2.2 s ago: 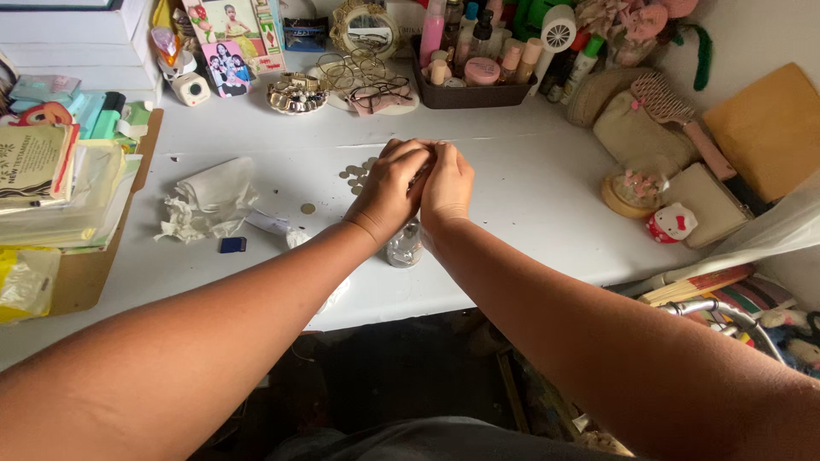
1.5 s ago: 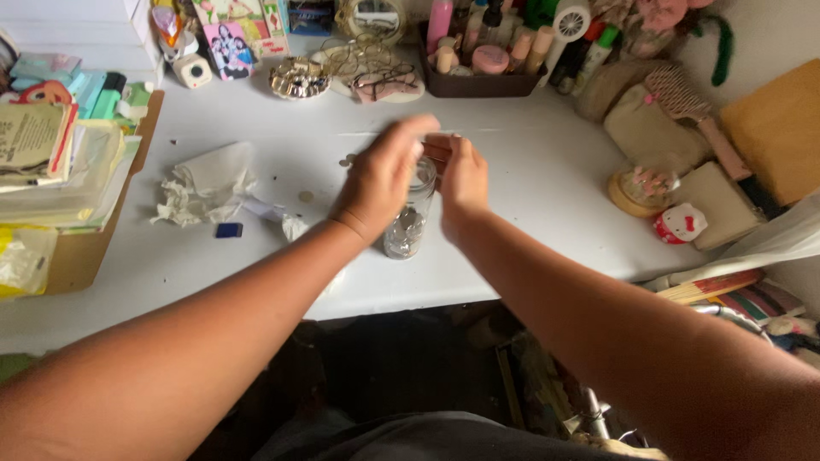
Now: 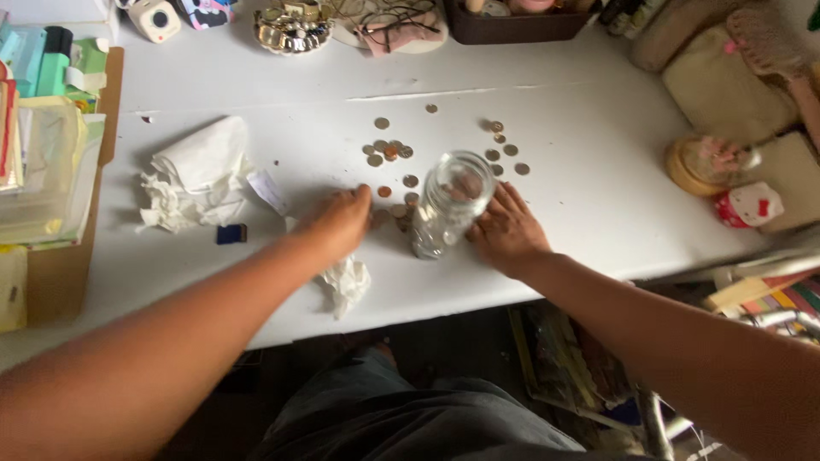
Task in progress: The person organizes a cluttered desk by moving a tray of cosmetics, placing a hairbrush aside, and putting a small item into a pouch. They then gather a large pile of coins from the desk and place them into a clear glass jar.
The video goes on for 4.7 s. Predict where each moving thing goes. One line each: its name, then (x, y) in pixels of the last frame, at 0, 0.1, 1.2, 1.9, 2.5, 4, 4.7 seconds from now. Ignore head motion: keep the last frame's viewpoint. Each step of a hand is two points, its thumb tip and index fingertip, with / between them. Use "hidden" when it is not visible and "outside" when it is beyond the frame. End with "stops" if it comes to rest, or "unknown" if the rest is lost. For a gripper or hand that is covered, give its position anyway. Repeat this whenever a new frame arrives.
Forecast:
handful of coins: hidden hidden (506, 267) (502, 301) (480, 307) (476, 316) (478, 323)
left hand: (364, 216)/(359, 197) (362, 214)/(355, 192) (491, 265)/(509, 260) (494, 267)/(518, 271) (472, 276)/(491, 279) (475, 274)/(500, 276) (477, 297)/(499, 305)
right hand: (460, 225)/(460, 194) (461, 234)/(460, 205) (514, 270)/(498, 243) (536, 262)/(504, 228) (540, 319)/(519, 282) (526, 362)/(512, 330) (497, 237)/(484, 209)

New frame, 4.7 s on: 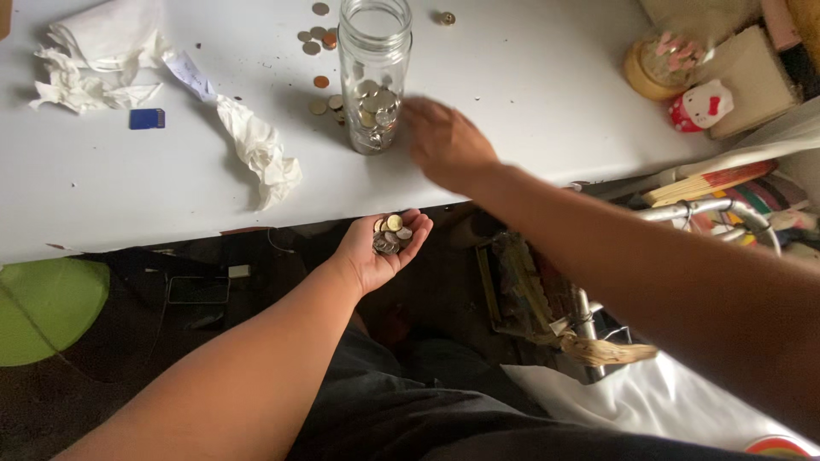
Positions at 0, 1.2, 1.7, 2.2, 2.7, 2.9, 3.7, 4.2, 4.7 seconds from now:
clear glass jar: (373, 77) (359, 84) (435, 58) stops
handful of coins: (391, 234) (341, 263) (320, 260) (317, 255) (305, 256) (309, 259) (308, 280) (300, 260) outside
left hand: (392, 208)/(412, 214) (350, 236)/(360, 244) (324, 234)/(341, 243) (322, 224)/(336, 237) (305, 214)/(325, 221) (316, 224)/(327, 234) (316, 242)/(326, 255) (306, 240)/(306, 250) outside
right hand: (408, 141)/(395, 112) (333, 142)/(395, 77) (397, 90)/(443, 43) (302, 148)/(302, 102) (307, 268)/(280, 227) (330, 172)/(331, 125) (297, 193)/(273, 145) (314, 228)/(280, 205) outside

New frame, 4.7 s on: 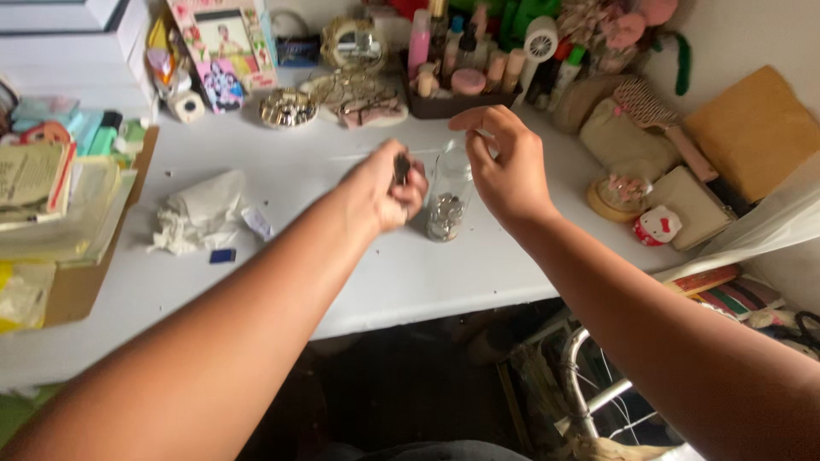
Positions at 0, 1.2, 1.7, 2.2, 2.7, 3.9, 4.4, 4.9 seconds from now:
twisted white tissue: (304, 287) (304, 287) (304, 287) (304, 287) (291, 296) (317, 207) (297, 192) (333, 200)
large crumpled white tissue: (201, 213) (201, 213) (201, 213) (201, 213) (201, 213) (353, 216) (357, 191) (393, 168)
left hand: (405, 151)/(407, 165) (483, 92)/(470, 111) (472, 113)/(465, 123) (463, 133)/(470, 110) (314, 296)/(308, 247) (328, 229)/(335, 194) (369, 201)/(364, 180) (379, 151)/(371, 128)
right hand: (473, 134)/(456, 125) (489, 108)/(467, 113) (483, 115)/(463, 112) (487, 113)/(469, 112) (360, 271)/(344, 252) (343, 233)/(351, 203) (348, 218)/(353, 188) (373, 221)/(374, 195)

